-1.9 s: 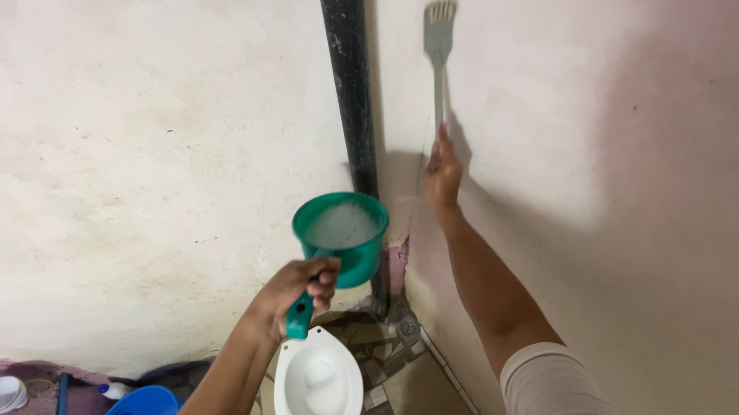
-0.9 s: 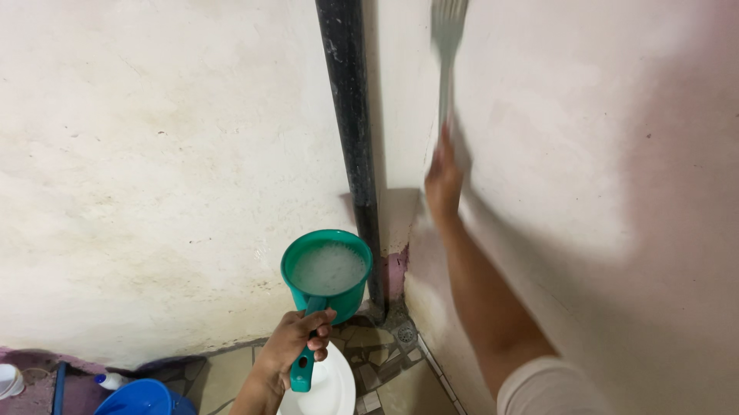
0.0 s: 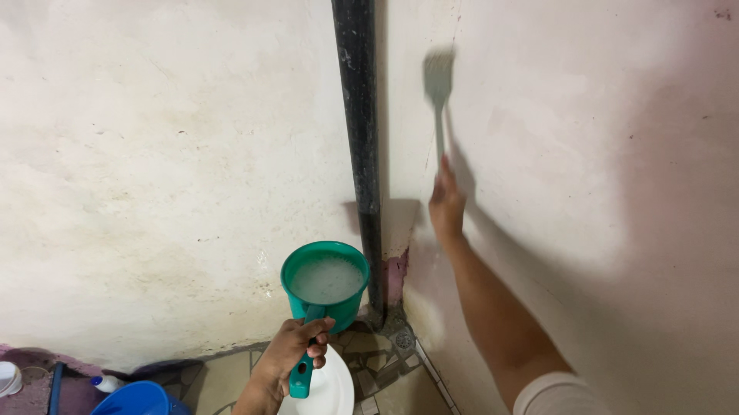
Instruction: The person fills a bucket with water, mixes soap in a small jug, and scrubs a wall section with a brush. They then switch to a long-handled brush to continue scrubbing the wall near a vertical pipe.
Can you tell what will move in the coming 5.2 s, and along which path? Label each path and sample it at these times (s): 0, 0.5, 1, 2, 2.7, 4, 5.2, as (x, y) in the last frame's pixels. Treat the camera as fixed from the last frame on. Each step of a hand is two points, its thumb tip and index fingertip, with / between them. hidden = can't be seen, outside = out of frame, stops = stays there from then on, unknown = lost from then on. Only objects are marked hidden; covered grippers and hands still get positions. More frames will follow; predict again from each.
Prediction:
green plastic dipper jug: (324, 292) (321, 293) (318, 296) (329, 299) (323, 321) (304, 269) (311, 303)
gray long-handled scrub brush: (440, 136) (410, 137) (407, 57) (416, 205) (395, 212) (373, 163) (419, 203)
left hand: (329, 320)/(322, 334) (327, 322)/(318, 337) (324, 330)/(317, 343) (335, 334)/(323, 349) (329, 354)/(316, 374) (307, 300)/(294, 326) (317, 337)/(305, 357)
right hand: (437, 172)/(444, 147) (415, 181)/(416, 155) (416, 117)/(418, 94) (414, 238)/(422, 216) (401, 254)/(405, 230) (384, 215)/(385, 199) (408, 240)/(417, 222)

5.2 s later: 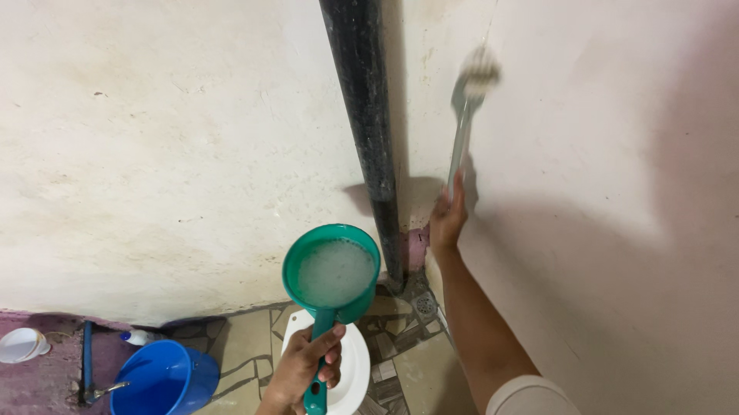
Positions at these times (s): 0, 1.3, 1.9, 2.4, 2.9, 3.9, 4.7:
green plastic dipper jug: (331, 284) (348, 271) (339, 280) (333, 283) (337, 282) (310, 285) (312, 291)
gray long-handled scrub brush: (460, 150) (497, 36) (493, 40) (450, 14) (427, 104) (405, 4) (405, 200)
left hand: (340, 323)/(328, 347) (362, 319)/(346, 343) (356, 323)/(340, 350) (349, 324)/(332, 348) (351, 324)/(337, 345) (330, 327)/(320, 351) (328, 333)/(316, 358)
right hand: (445, 197)/(457, 175) (473, 118)/(489, 87) outside (447, 69)/(459, 21) (435, 155)/(441, 115) (416, 87)/(427, 45) (415, 229)/(417, 203)

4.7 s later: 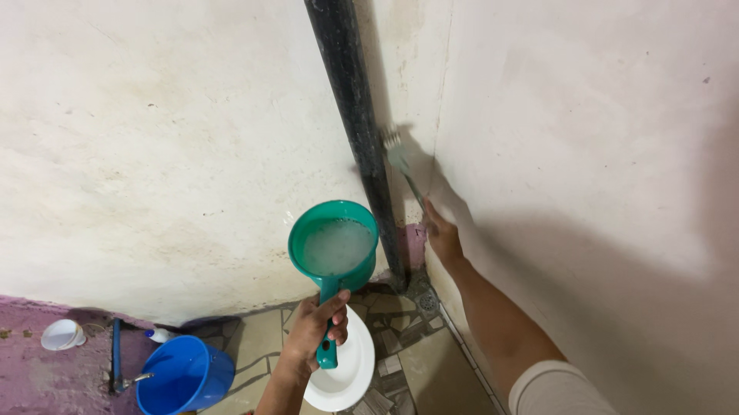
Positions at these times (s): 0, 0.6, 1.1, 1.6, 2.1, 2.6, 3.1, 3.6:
green plastic dipper jug: (333, 255) (347, 258) (345, 266) (339, 278) (343, 285) stops
gray long-handled scrub brush: (415, 190) (426, 99) (407, 155) (405, 217) (412, 177) (417, 142) (417, 171) (427, 216)
left hand: (346, 291)/(335, 312) (354, 292)/(342, 311) (349, 293)/(345, 304) (346, 298)/(343, 307) (352, 303)/(346, 314) (354, 304)/(347, 316) (358, 307)/(349, 319) (358, 302)/(353, 311)
right hand: (423, 218)/(425, 193) (432, 149)/(437, 128) (414, 192)/(415, 173) (413, 238)/(410, 220) (418, 207)/(416, 195) (415, 172)/(421, 158) (415, 198)/(421, 181) (424, 237)/(429, 223)

